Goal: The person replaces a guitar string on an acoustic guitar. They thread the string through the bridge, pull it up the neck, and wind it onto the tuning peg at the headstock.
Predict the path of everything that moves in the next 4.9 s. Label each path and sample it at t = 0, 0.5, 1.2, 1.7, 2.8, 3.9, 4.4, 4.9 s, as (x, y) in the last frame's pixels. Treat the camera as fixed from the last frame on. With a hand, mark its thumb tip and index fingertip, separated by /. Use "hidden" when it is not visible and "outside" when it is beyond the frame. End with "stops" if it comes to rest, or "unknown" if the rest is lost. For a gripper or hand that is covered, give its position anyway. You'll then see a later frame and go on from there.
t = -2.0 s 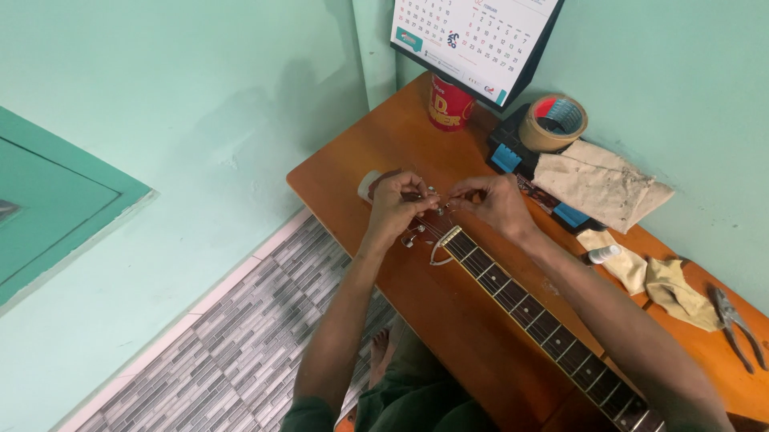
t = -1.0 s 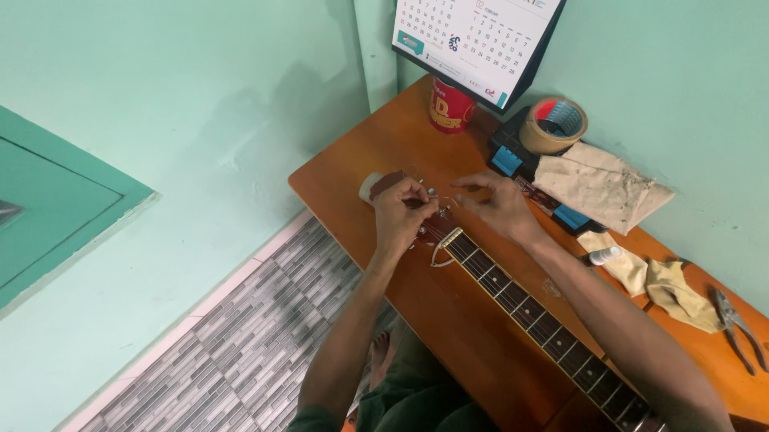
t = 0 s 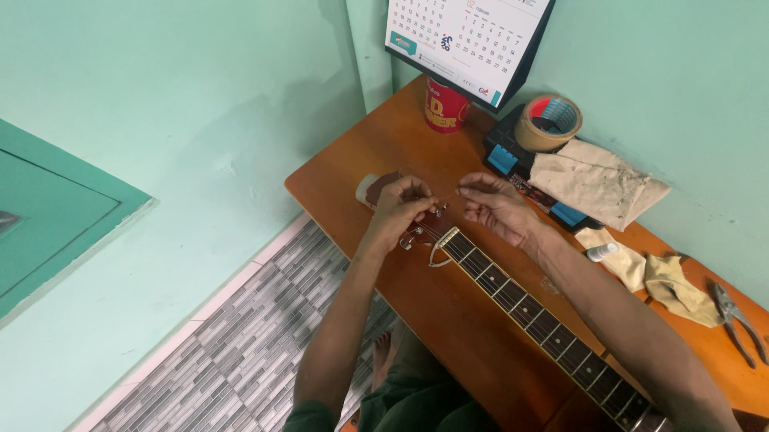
thin metal guitar string: (447, 198) (440, 202) (437, 201) (439, 203) (431, 204) (437, 202) stops
left hand: (433, 202)/(431, 195) (433, 198)/(426, 195) (434, 203)/(423, 210) (430, 208)/(435, 207) (417, 196)/(421, 195) (431, 203)/(434, 197) (432, 206)/(436, 199) (437, 204)/(445, 189)
right hand: (460, 193)/(459, 180) (450, 208)/(442, 202) (444, 201)/(434, 191) (443, 209)/(442, 186) (442, 211)/(436, 198) (437, 207)/(431, 192) (437, 207)/(433, 192) (440, 210)/(434, 182)

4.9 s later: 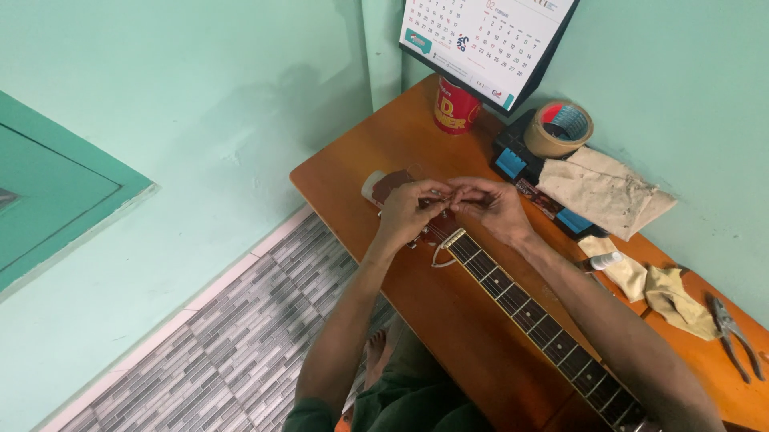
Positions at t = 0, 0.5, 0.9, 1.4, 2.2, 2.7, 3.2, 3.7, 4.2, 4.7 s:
left hand: (445, 204)/(454, 190) (440, 204)/(445, 195) (442, 203)/(445, 200) (442, 204)/(442, 201) (442, 206)/(445, 201) (440, 204)/(442, 200) (442, 200)/(446, 198) (438, 204)/(447, 196) (434, 204)/(435, 202) (442, 206)/(445, 199)
right hand: (449, 211)/(444, 182) (442, 218)/(443, 180) (450, 205)/(443, 183) (452, 204)/(445, 200) (445, 207)/(437, 202) (451, 219)/(447, 216) (438, 197)/(433, 189) (445, 202)/(449, 204) (453, 205)/(454, 201) (450, 209)/(449, 199)

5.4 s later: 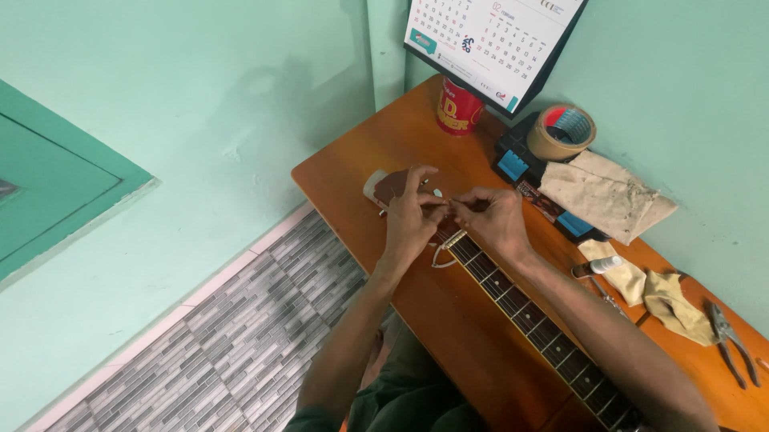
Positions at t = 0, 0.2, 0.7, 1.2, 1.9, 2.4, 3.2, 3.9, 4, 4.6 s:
left hand: (441, 209)/(437, 168) (436, 203)/(434, 169) (440, 207)/(439, 170) (440, 206)/(442, 176) (446, 203)/(452, 198) (450, 204)/(453, 196) (445, 202)/(450, 182) (445, 203)/(448, 178) (445, 202)/(448, 179) (444, 199)/(453, 193)
right hand: (454, 205)/(452, 201) (457, 209)/(454, 203) (461, 211)/(452, 205) (459, 215)/(454, 209) (449, 205)/(450, 201) (466, 189)/(464, 196) (474, 173)/(462, 194) (453, 206)/(455, 191) (454, 211)/(454, 201) (451, 212)/(448, 204)

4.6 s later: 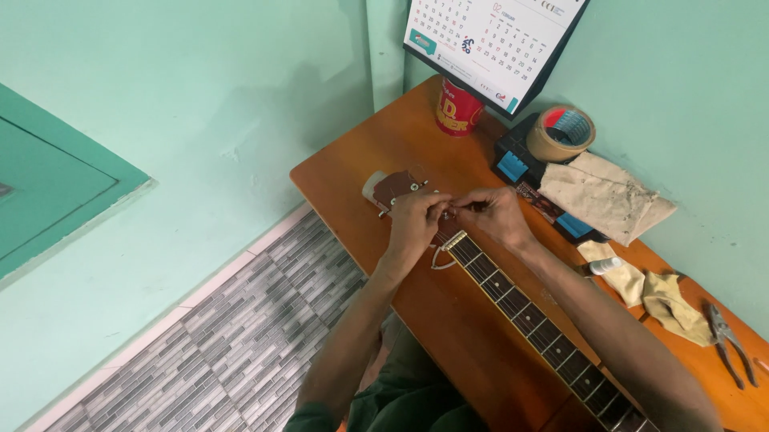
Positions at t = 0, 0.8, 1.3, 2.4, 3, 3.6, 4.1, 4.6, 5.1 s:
right hand: (451, 214)/(449, 206) (454, 211)/(450, 202) (451, 210)/(452, 205) (451, 212)/(441, 193) (454, 213)/(453, 190) (451, 208)/(453, 195) (446, 197)/(449, 195) (453, 208)/(451, 203) (450, 213)/(447, 207)

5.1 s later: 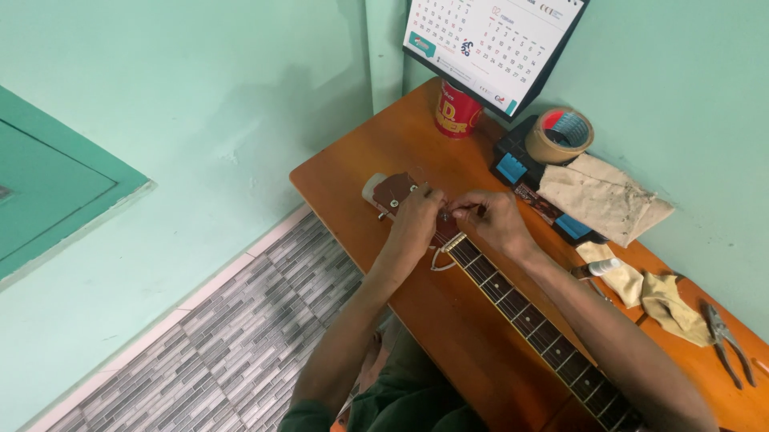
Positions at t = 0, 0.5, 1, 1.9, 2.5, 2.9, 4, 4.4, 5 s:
thin metal guitar string: (447, 208) (441, 205) (446, 200) (449, 202) (444, 207) (444, 201) (446, 207) (446, 227) (457, 233)
left hand: (440, 203)/(441, 204) (439, 208)/(436, 213) (442, 202)/(445, 203) (446, 197)/(445, 197) (437, 196)/(440, 199) (437, 197)/(442, 200) (438, 200)/(440, 199) (449, 202)/(448, 201) (583, 360)/(586, 335)
right hand: (449, 214)/(447, 208) (446, 208)/(447, 201) (449, 201)/(448, 198) (447, 205)/(447, 199) (450, 210)/(451, 187) (443, 203)/(436, 189) (448, 208)/(447, 182) (520, 235)/(520, 215) outside

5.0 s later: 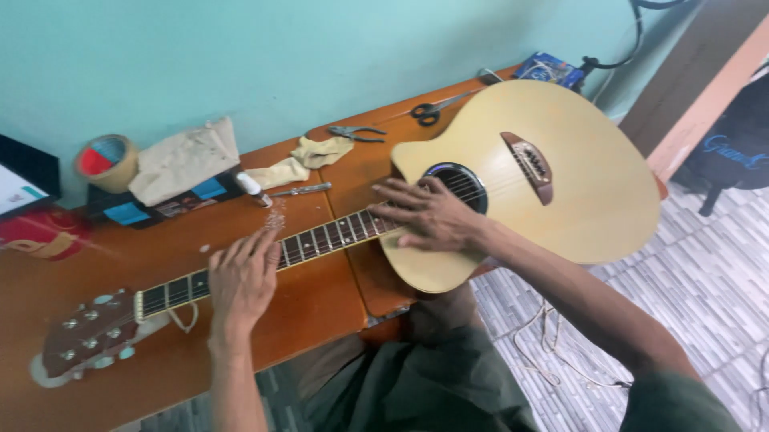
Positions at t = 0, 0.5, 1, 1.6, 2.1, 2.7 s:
left hand: (278, 244)/(277, 229) (304, 240)/(298, 229) (291, 260)/(289, 233) (275, 257)/(273, 242) (273, 255)/(269, 229) (349, 228)/(338, 199)
right hand: (393, 252)/(372, 210) (386, 236)/(380, 196) (454, 214)/(426, 192) (461, 208)/(443, 179) (456, 210)/(444, 171) (434, 216)/(414, 182)

